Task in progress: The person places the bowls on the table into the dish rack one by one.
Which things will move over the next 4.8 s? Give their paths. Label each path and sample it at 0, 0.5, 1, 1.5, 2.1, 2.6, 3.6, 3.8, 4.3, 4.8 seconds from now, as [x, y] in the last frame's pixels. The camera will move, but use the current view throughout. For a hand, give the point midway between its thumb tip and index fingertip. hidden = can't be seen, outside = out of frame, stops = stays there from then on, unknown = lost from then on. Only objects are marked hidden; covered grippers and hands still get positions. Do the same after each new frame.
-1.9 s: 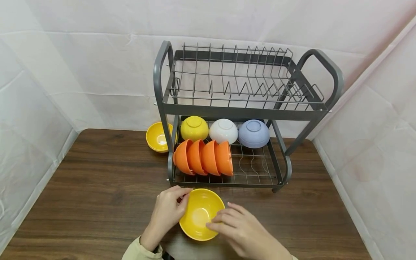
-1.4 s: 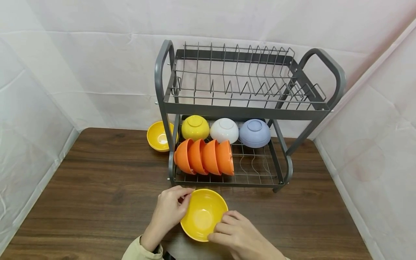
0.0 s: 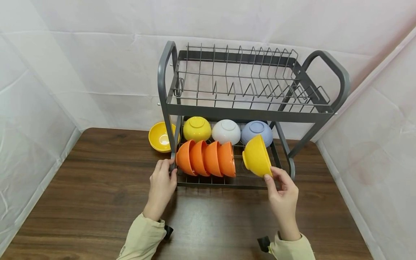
yellow bowl: [257, 157] [252, 158] [247, 161] [241, 158] stops
left hand: [182, 164] [182, 165] [182, 165] [182, 165] [182, 165] [182, 165] [182, 165] [182, 164] [164, 137] [156, 129]
right hand: [269, 171] [265, 165] [257, 166] [250, 164] [248, 166] [267, 158] [318, 127] stops

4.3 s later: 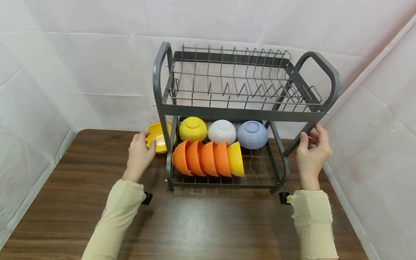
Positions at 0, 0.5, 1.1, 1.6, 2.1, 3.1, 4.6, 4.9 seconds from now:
yellow bowl: [159, 136] [159, 136] [158, 137] [159, 138] [150, 136] [137, 182] [207, 214] [210, 215]
left hand: [160, 137] [152, 130] [154, 134] [155, 129] [143, 128] [128, 169] [199, 194] [202, 195]
right hand: [310, 127] [309, 127] [309, 128] [309, 128] [309, 128] [309, 128] [223, 220] [224, 235]

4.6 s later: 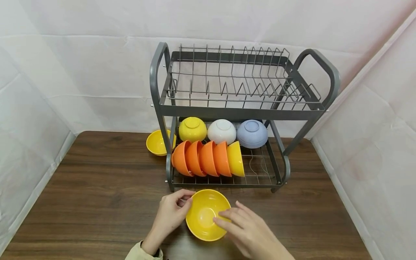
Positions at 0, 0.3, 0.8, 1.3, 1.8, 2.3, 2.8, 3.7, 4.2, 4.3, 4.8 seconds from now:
yellow bowl: [208, 214] [211, 216] [212, 215] [230, 200] [255, 170] [263, 159] [256, 160] [249, 157] stops
left hand: [200, 195] [202, 195] [204, 192] [175, 164] stops
right hand: [224, 221] [225, 236] [224, 237] [240, 219] [261, 188] [273, 167] [265, 162] [254, 164] [254, 164] [258, 162] [308, 136]

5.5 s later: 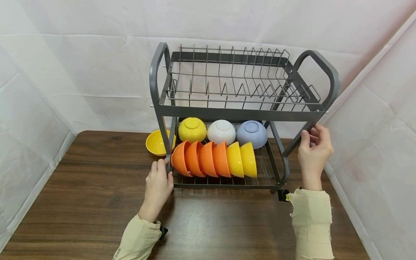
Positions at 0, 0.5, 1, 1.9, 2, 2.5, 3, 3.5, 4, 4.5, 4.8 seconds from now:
yellow bowl: [159, 143] [159, 143] [159, 143] [160, 142] [159, 143] [157, 144] [149, 152] [135, 184] [150, 211] [190, 214] [210, 212]
left hand: [176, 166] [173, 161] [160, 133] [154, 143] [153, 143] [151, 143] [140, 146] [126, 174] [140, 199] [180, 199] [200, 196]

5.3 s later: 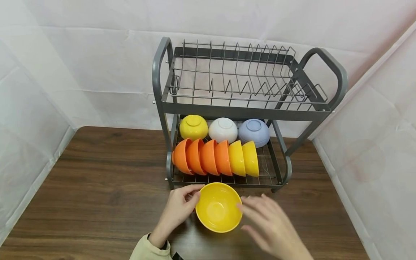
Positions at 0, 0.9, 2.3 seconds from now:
yellow bowl: [219, 207] [228, 204] [266, 159]
left hand: [208, 188] [202, 176] [177, 159]
right hand: [246, 210] [248, 222] [274, 165]

